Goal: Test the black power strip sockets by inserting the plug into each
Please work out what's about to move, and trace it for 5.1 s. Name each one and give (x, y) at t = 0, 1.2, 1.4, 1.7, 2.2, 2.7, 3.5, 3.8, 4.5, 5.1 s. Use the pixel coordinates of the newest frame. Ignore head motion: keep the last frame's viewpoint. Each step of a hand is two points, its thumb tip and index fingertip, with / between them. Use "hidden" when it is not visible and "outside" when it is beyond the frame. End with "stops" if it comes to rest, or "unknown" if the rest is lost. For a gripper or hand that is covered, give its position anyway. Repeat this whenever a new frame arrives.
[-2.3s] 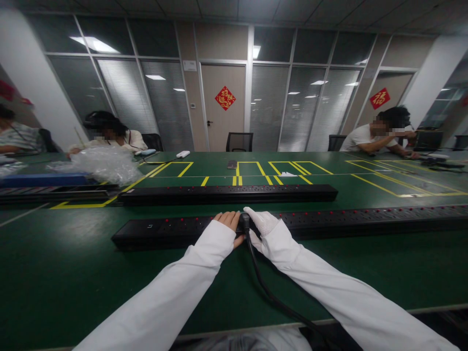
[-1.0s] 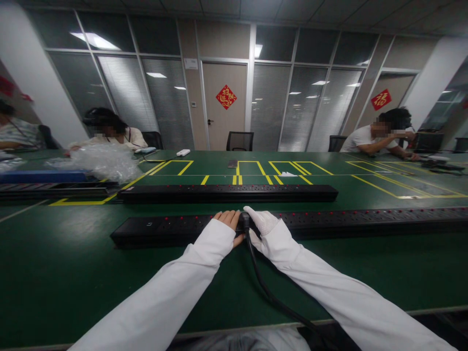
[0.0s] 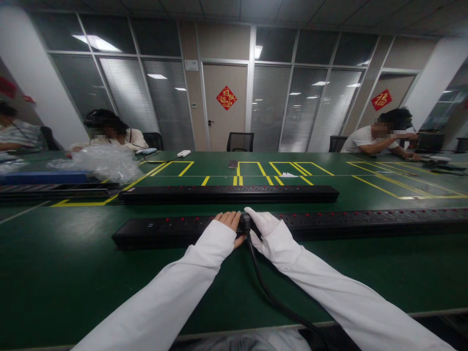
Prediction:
black plug with cable: (246, 222) (245, 222) (245, 222) (246, 222) (245, 222) (246, 222) (245, 224) (259, 204) (259, 218) (261, 220)
right hand: (252, 231)/(247, 209) (252, 231)/(247, 208) (251, 231)/(247, 208) (251, 231)/(247, 209) (252, 231)/(247, 208) (252, 231)/(247, 208) (250, 225)/(242, 211) (255, 208)/(253, 193) (261, 220)/(255, 209) (261, 222)/(258, 212)

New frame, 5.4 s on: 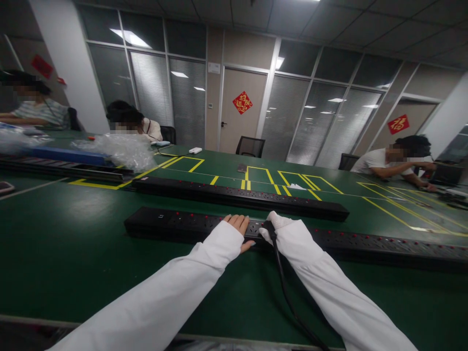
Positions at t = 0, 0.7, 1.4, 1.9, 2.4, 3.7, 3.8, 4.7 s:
black plug with cable: (269, 229) (252, 231) stops
long black power strip: (302, 238) (282, 237) stops
right hand: (265, 227)/(269, 223) (252, 236)/(251, 214) (256, 238)/(254, 215) stops

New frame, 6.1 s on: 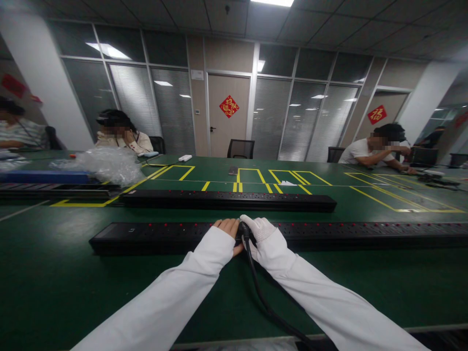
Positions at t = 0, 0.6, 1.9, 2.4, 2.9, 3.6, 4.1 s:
right hand: (249, 237)/(243, 216) (249, 237)/(243, 215) (248, 237)/(243, 216) (248, 237)/(242, 216) (248, 238)/(243, 216) (239, 236)/(242, 218) (245, 233)/(242, 217)

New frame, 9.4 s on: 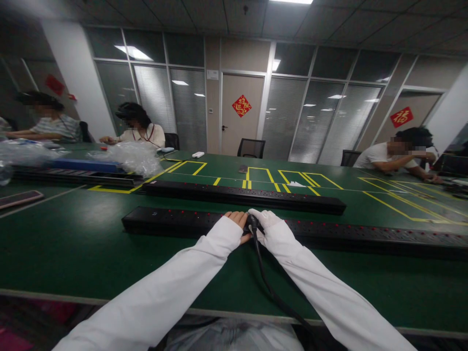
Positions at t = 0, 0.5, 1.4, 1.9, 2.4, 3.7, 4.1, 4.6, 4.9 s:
long black power strip: (283, 231) (285, 228) (286, 229) (288, 223) (283, 218) (289, 224) stops

